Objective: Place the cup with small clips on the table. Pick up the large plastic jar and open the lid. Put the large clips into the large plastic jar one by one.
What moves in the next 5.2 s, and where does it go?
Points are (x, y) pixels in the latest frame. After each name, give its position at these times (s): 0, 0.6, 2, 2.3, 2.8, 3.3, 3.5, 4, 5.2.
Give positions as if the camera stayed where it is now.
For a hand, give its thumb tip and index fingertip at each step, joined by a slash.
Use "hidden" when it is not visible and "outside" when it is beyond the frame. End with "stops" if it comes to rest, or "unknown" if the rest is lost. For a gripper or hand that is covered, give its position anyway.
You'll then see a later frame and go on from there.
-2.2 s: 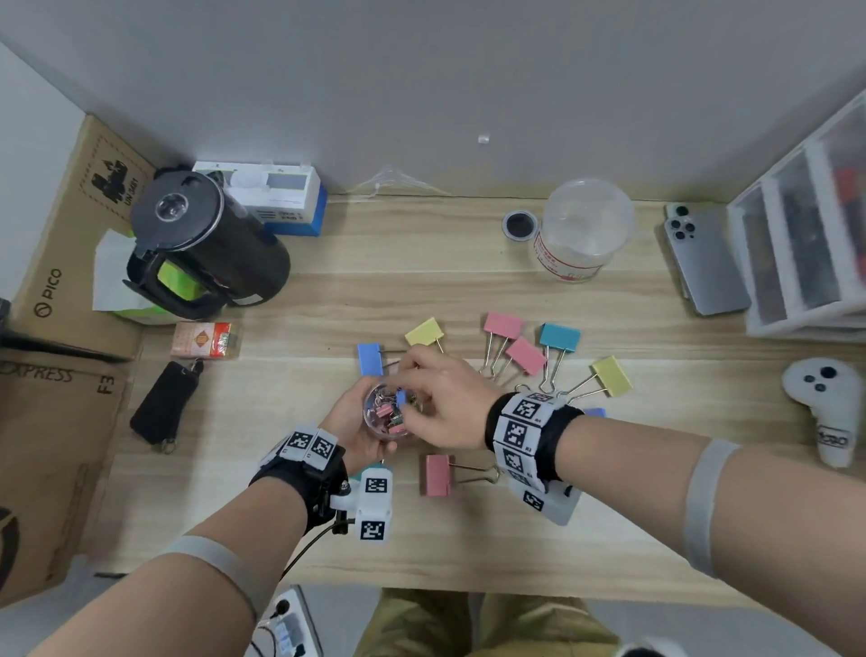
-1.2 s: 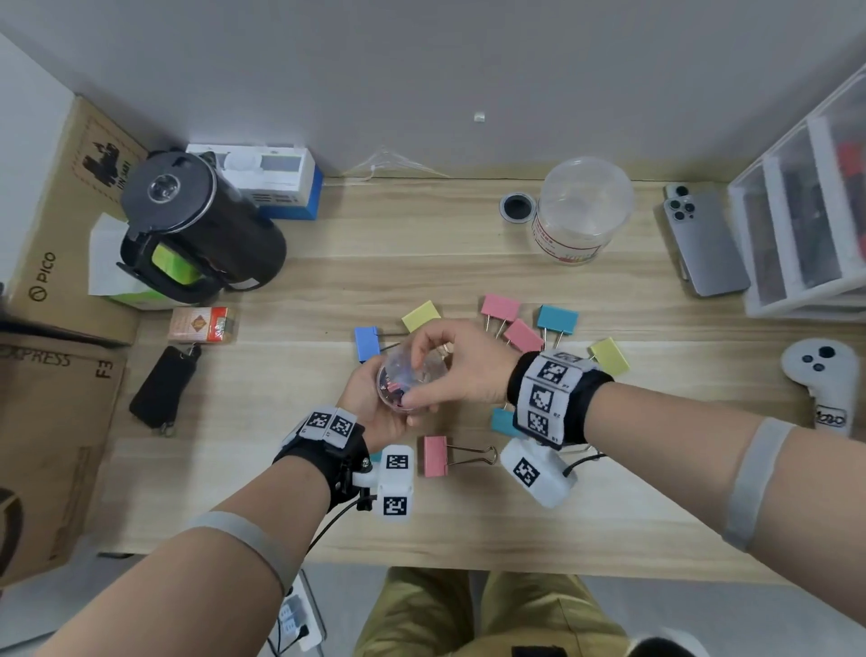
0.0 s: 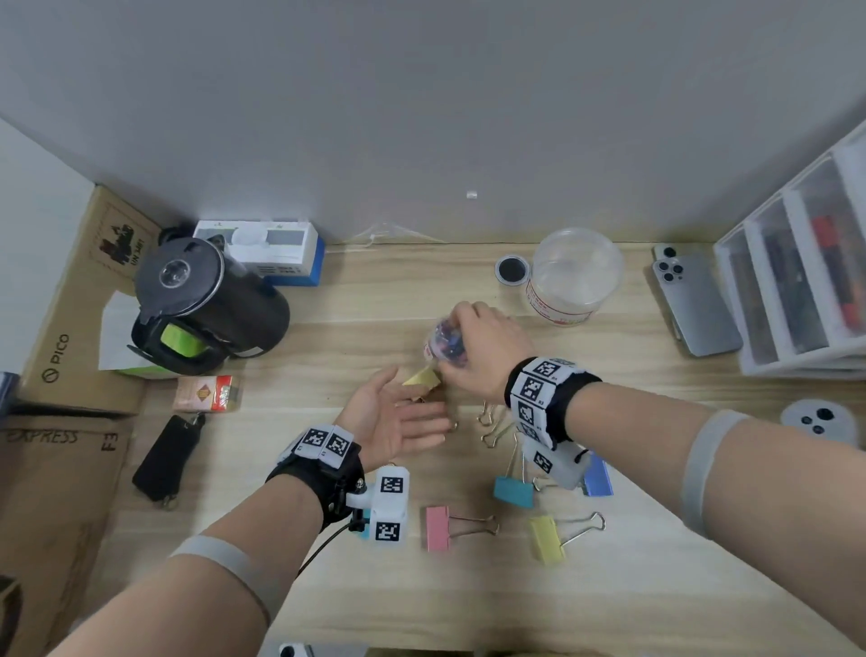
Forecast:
small clear plastic cup of clips: (445, 344) (478, 283) (485, 288) stops
small clear cup lid: (445, 339) (479, 279) (487, 282) stops
large clear plastic jar: (571, 278) (571, 278) (470, 401) (471, 403) (480, 404) (472, 411) (475, 412) (462, 405) (465, 409)
large clear jar lid: (576, 265) (576, 265) (531, 410) (655, 399) (692, 425) (741, 460) stops
large yellow binder clip: (608, 422) (608, 422) (608, 422) (608, 422) (608, 422) (612, 431) (607, 459) (635, 410) (505, 450)
large blue binder clip: (597, 475) (597, 475) (597, 475) (597, 475) (597, 475) (597, 475) (595, 476) (606, 410) (503, 429)
left hand: (403, 369)/(433, 394) (410, 364)/(439, 388) (444, 385)/(492, 432) (453, 389)/(495, 434) (471, 391)/(510, 427) (456, 399)/(496, 433) (460, 400)/(498, 425) (448, 397)/(472, 409) (464, 401)/(497, 422)
right hand: (439, 362)/(454, 330) (481, 306)/(483, 271) (510, 462)/(513, 347) (627, 440)/(649, 353) (645, 448)/(645, 387) (609, 456)/(611, 426) (606, 496)/(592, 445) (600, 440)/(596, 402) (505, 466)/(531, 459)

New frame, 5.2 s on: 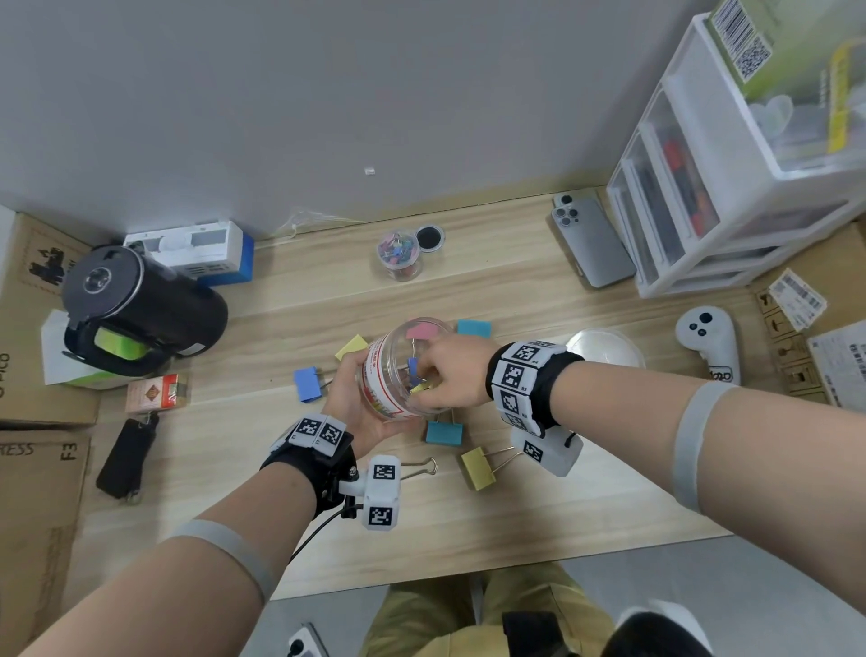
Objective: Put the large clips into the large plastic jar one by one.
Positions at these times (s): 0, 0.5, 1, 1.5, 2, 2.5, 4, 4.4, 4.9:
large clear plastic jar: (403, 371) (404, 370) (403, 371) (384, 378) (383, 364) (373, 369) (365, 386) (358, 394) (351, 404)
large yellow binder clip: (418, 389) (419, 386) (400, 395) (377, 404) (379, 391) (377, 391) (365, 410) (355, 421) (349, 431)
large blue binder clip: (413, 370) (415, 371) (418, 372) (394, 378) (394, 369) (395, 375) (395, 401) (380, 407) (372, 417)
large teal binder clip: (474, 328) (474, 328) (472, 334) (470, 339) (426, 303) (370, 348) hidden (366, 381) (357, 392)
large pink binder clip: (445, 353) (445, 353) (445, 353) (445, 353) (445, 353) hidden (337, 378) (334, 383) (326, 394)
left hand: (378, 352)/(416, 370) (377, 352)/(413, 366) (368, 348)/(406, 363) (346, 365)/(384, 376) (345, 352)/(383, 364) (338, 353)/(380, 366) (337, 363)/(379, 387) (320, 374)/(367, 393) (315, 386)/(362, 402)
right hand: (417, 401)/(442, 393) (437, 372)/(416, 380) (426, 350)/(412, 359) (499, 356)/(457, 338) (431, 326)/(408, 292) (384, 344)/(377, 336) (365, 377)/(338, 377) (392, 328)/(384, 323) (465, 412)/(450, 411)

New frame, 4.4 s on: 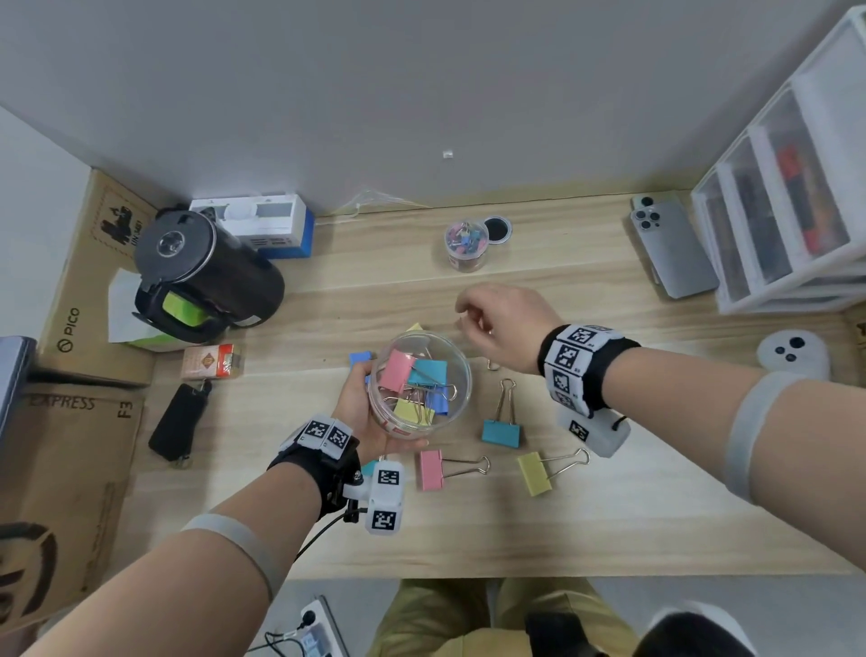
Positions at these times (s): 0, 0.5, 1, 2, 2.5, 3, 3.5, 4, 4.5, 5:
large clear plastic jar: (418, 385) (410, 394) (412, 390) (407, 390) (398, 391) (384, 397) (387, 382) (405, 391) (394, 393) (387, 394)
large yellow binder clip: (413, 412) (406, 421) (407, 416) (411, 420) (403, 422) (387, 426) (390, 410) hidden hidden hidden
large blue binder clip: (437, 400) (428, 409) (429, 404) (427, 404) (419, 406) (403, 407) (404, 395) hidden hidden hidden
large teal binder clip: (429, 373) (420, 382) (420, 380) (419, 377) (409, 379) (393, 382) (396, 368) hidden hidden hidden
large pink binder clip: (396, 371) (389, 381) (389, 376) (388, 375) (378, 378) (364, 381) (366, 367) hidden hidden hidden
large teal binder clip: (501, 433) (501, 430) (418, 371) (384, 408) (375, 410) (358, 416) (363, 400) (384, 405) (389, 417) (387, 423)
large yellow binder clip: (534, 473) (534, 473) (534, 473) (534, 473) (502, 420) (480, 337) (449, 337) (414, 412) (390, 372) (363, 397)
large pink binder clip: (480, 321) (480, 321) (480, 321) (480, 321) (480, 321) (472, 325) (431, 347) (391, 360) (369, 381) hidden
left hand: (382, 360)/(426, 384) (377, 372)/(420, 393) (379, 367)/(419, 389) (378, 363)/(418, 384) (365, 370)/(409, 389) (350, 377)/(391, 395) (352, 362)/(392, 382) (383, 362)/(416, 383) (366, 366)/(406, 385) (363, 368)/(404, 386)
right hand: (467, 321)/(458, 315) (525, 414)/(507, 411) (455, 376)/(445, 364) (549, 471)/(525, 416) (514, 440)/(501, 407) (496, 358)/(483, 333) (463, 339)/(445, 324) (429, 417)/(394, 391) (405, 400)/(386, 354) (387, 381)/(382, 375)

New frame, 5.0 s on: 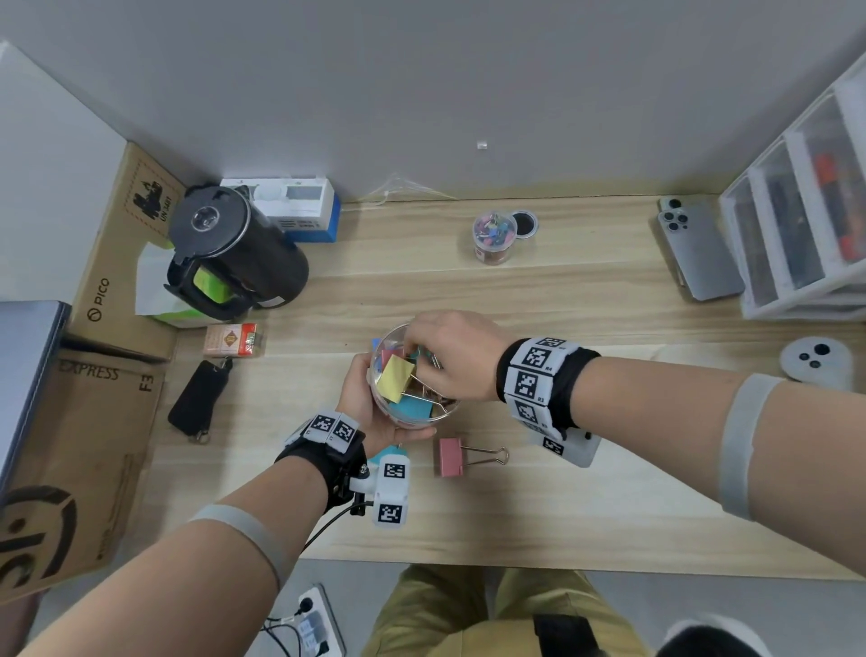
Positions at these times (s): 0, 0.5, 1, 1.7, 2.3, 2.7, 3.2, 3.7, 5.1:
large clear plastic jar: (411, 379) (412, 381) (412, 379) (386, 388) (369, 399) (364, 398) (369, 382) (371, 343) (346, 399)
large teal binder clip: hidden hidden hidden (393, 367) (376, 380) (369, 378) (373, 364) hidden hidden
large teal binder clip: (411, 408) (406, 409) (414, 407) (375, 416) (359, 429) (352, 429) (357, 411) (374, 371) (331, 436)
large yellow binder clip: (394, 378) (393, 378) (398, 374) (359, 382) (341, 395) (336, 393) (342, 377) (350, 344) (312, 400)
large pink binder clip: hidden hidden hidden (409, 395) (393, 405) (387, 404) (391, 388) hidden (374, 399)
large pink binder clip: (451, 456) (451, 456) (451, 456) (451, 456) (448, 447) (444, 350) (453, 336) (399, 331) (344, 421)
large yellow binder clip: (436, 324) (436, 324) (436, 324) (436, 324) (436, 324) (433, 330) (439, 314) (369, 314) (352, 371)
left hand: (389, 352)/(428, 373) (386, 358)/(421, 375) (391, 353)/(429, 371) (352, 367)/(392, 378) (336, 378)/(378, 390) (331, 375)/(371, 388) (336, 364)/(375, 377) (340, 332)/(382, 340) (305, 387)/(351, 392)
right hand: (419, 364)/(413, 358) (431, 378)/(418, 368) (432, 377)/(427, 378) (434, 332)/(432, 325) (450, 467)/(443, 429) (440, 364)/(454, 333) (451, 343)/(458, 330) (400, 339)/(400, 325) (386, 327)/(358, 321)

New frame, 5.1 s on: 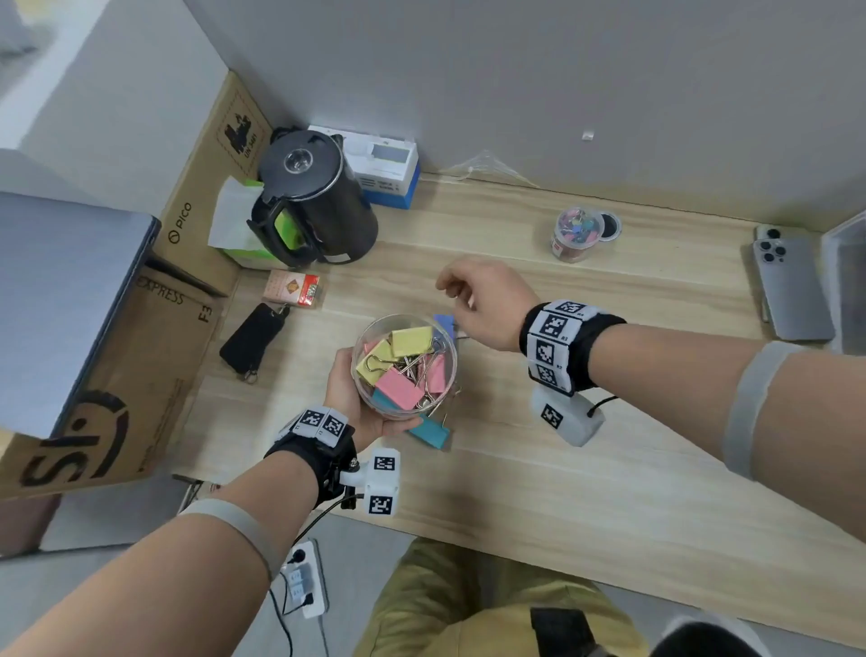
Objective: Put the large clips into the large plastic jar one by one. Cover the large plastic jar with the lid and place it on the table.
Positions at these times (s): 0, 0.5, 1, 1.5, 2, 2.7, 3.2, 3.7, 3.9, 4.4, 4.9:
large clear plastic jar: (403, 367) (347, 402) (360, 392) (376, 379) (417, 368) (422, 357) (448, 348) (517, 352) (543, 351) (563, 347) (526, 345)
large clear jar lid: (762, 412) (762, 412) (762, 412) (762, 412) (762, 412) (762, 412) (762, 412) (762, 412) (745, 398) (704, 362) (559, 336)
large teal binder clip: (383, 401) (333, 439) (342, 428) (355, 413) hidden hidden hidden hidden hidden hidden hidden
large yellow binder clip: (375, 362) (320, 400) (333, 391) (349, 376) (392, 357) (396, 348) hidden hidden hidden hidden hidden
large pink binder clip: (436, 373) (379, 405) (391, 397) (405, 388) hidden hidden hidden hidden hidden hidden hidden
large pink binder clip: (399, 389) (339, 425) (351, 415) (367, 401) (401, 384) (426, 373) (452, 377) (515, 371) (544, 369) (569, 365) hidden
large yellow binder clip: (411, 341) (348, 377) (361, 368) (380, 355) (417, 341) hidden hidden (551, 327) (583, 327) (603, 322) hidden
large blue binder clip: (445, 325) (444, 331) (434, 381) (477, 378) (447, 363) (421, 334) (433, 339) (500, 332) (529, 331) (549, 327) (524, 329)
large teal binder clip: (429, 432) (429, 432) (429, 432) (452, 382) (428, 384) hidden hidden (534, 376) (559, 377) (580, 370) hidden
left hand: (367, 347)/(409, 361) (310, 389)/(349, 390) (326, 380)/(366, 383) (341, 363)/(379, 373) (386, 341)/(421, 359) (414, 334)/(436, 342) (458, 357)/(458, 341) (497, 312)/(519, 342) (522, 310)/(545, 339) (541, 305)/(566, 337) (513, 311)/(542, 332)
right hand: (465, 303)/(438, 292) (470, 344)/(434, 298) (453, 391)/(434, 387) (486, 385)/(475, 380) (463, 351)/(436, 356) (440, 358)/(413, 317) (443, 353)/(440, 339) (584, 309)/(584, 302) (679, 343)/(714, 330) (667, 370)/(712, 340) (541, 374)/(539, 286)

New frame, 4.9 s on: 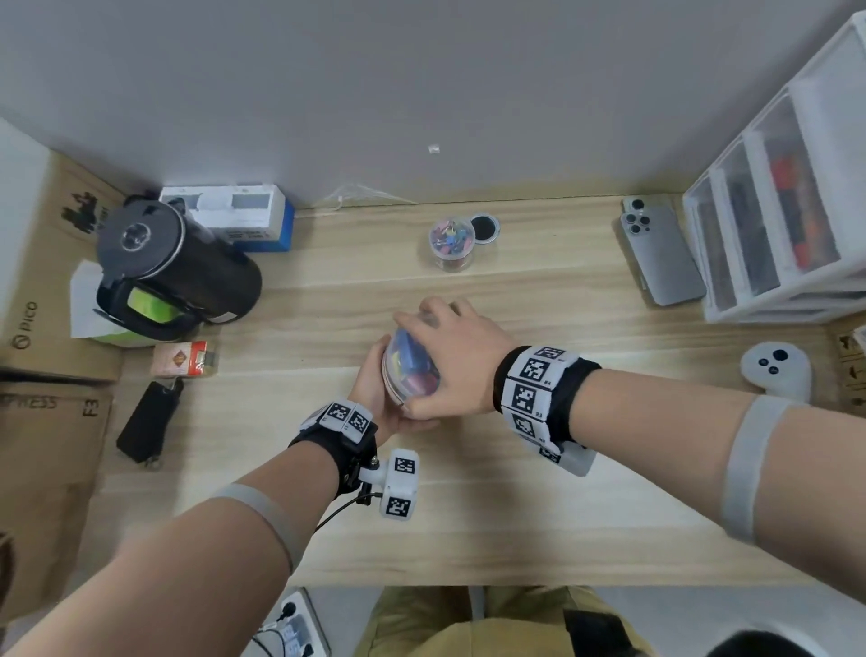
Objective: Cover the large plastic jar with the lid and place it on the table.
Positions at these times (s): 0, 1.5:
large clear plastic jar: (415, 370) (512, 252)
large clear jar lid: (426, 363) (513, 226)
large blue binder clip: (410, 355) (506, 234)
left hand: (395, 339)/(430, 352) (391, 347)/(407, 379)
right hand: (411, 407)/(401, 315) (510, 266)/(515, 213)

